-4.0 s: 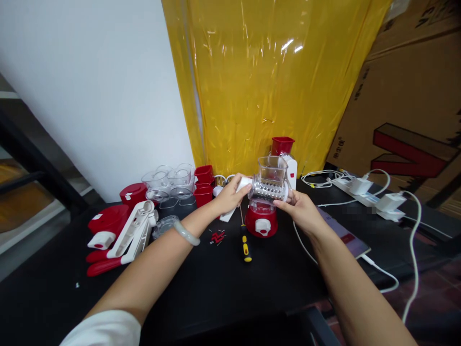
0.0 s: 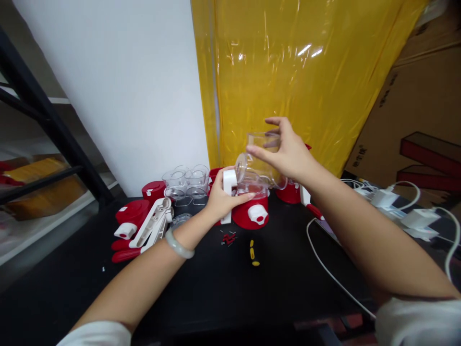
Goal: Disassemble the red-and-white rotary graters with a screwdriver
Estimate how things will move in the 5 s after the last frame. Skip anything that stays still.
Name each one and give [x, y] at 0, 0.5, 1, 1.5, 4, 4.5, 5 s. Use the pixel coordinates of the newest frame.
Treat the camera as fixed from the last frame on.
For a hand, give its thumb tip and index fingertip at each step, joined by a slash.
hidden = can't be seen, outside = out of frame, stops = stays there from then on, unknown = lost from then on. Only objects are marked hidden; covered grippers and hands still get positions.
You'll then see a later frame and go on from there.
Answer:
white crank handle with red grip: [228, 198] [233, 203] [227, 211] [222, 216] stops
clear plastic grater housing: [259, 163] [295, 162] [287, 177] [286, 183] hidden [322, 190] [322, 190]
red grater base with white knob: [251, 211] [283, 206] [280, 218] [277, 221] [127, 180] [146, 179] [151, 182]
left hand: [252, 196]/[235, 170] [244, 208]/[236, 202] [245, 214]/[239, 208] [277, 224]/[273, 204] [129, 176]/[113, 166] [135, 178]/[146, 164] [139, 179]/[154, 166]
right hand: [254, 145]/[266, 119] [287, 145]/[306, 120] [272, 166]/[286, 148] [268, 180]/[280, 165] unknown

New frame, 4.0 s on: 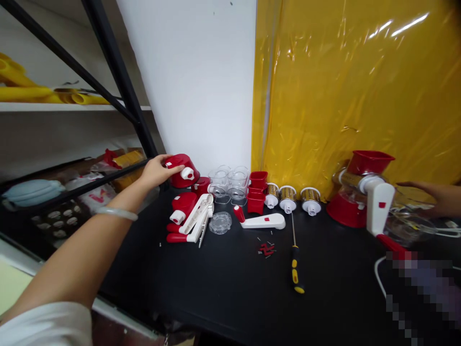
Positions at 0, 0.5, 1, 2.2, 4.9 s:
white crank handle with red grip: [261, 222] [261, 222] [261, 222] [264, 219] [241, 213]
red grater base with white knob: [181, 171] [195, 173] [198, 176] [199, 180] [199, 180]
yellow and black screwdriver: [295, 258] [295, 258] [295, 258] [344, 252] [328, 215]
left hand: [184, 168]/[173, 158] [189, 170]/[196, 159] [191, 172]/[202, 161] [275, 226]/[278, 220] [254, 208]/[247, 187]

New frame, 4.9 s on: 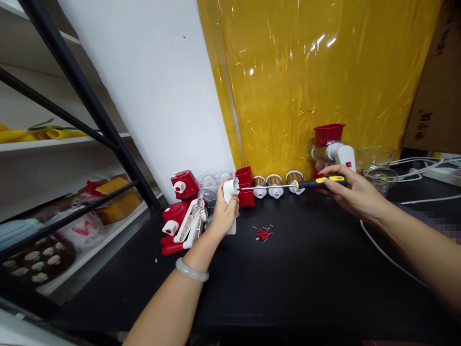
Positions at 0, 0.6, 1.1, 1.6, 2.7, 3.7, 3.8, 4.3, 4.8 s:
left hand: [240, 196]/[231, 180] [242, 198]/[234, 182] [242, 198]/[235, 183] [242, 199]/[235, 183] [244, 199]/[236, 184] [247, 203]/[240, 186] stops
right hand: [321, 181]/[320, 175] [325, 175]/[323, 184] [327, 177]/[323, 173] [322, 184]/[321, 170] [322, 175]/[322, 189] [328, 174]/[325, 185] [326, 173]/[328, 193] [325, 174]/[321, 186] [324, 178]/[322, 178]

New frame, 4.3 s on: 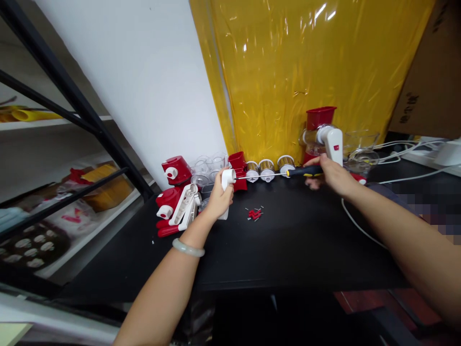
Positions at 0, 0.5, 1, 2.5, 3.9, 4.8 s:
right hand: [312, 157]/[308, 169] [310, 160]/[309, 161] [310, 167]/[312, 155] [310, 158]/[312, 168] [315, 162]/[315, 160] [318, 163]/[319, 156]

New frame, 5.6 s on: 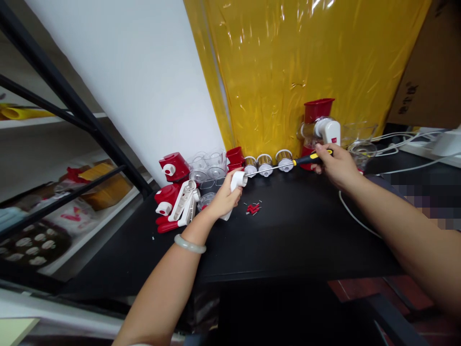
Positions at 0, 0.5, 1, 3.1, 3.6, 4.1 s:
right hand: [313, 143]/[317, 152] [317, 145]/[321, 153] [324, 144]/[325, 150] unknown

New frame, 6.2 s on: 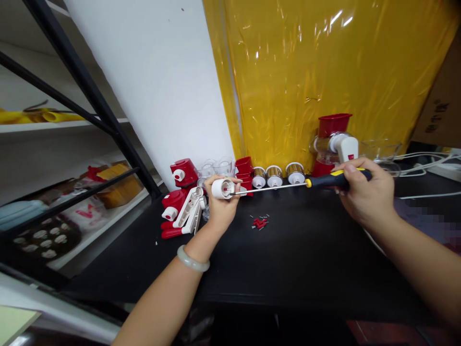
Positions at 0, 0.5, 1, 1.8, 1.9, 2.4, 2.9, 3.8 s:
white crank handle with red grip: [221, 192] [220, 191] [227, 189] [236, 197] [235, 197] [231, 203] [233, 207] [233, 211]
left hand: [240, 186]/[223, 181] [234, 187]/[219, 180] [233, 193]/[225, 177] [239, 199]/[237, 187] [239, 199]/[237, 186] [236, 197]/[235, 188] [240, 199]/[237, 191] [242, 204]/[241, 194]

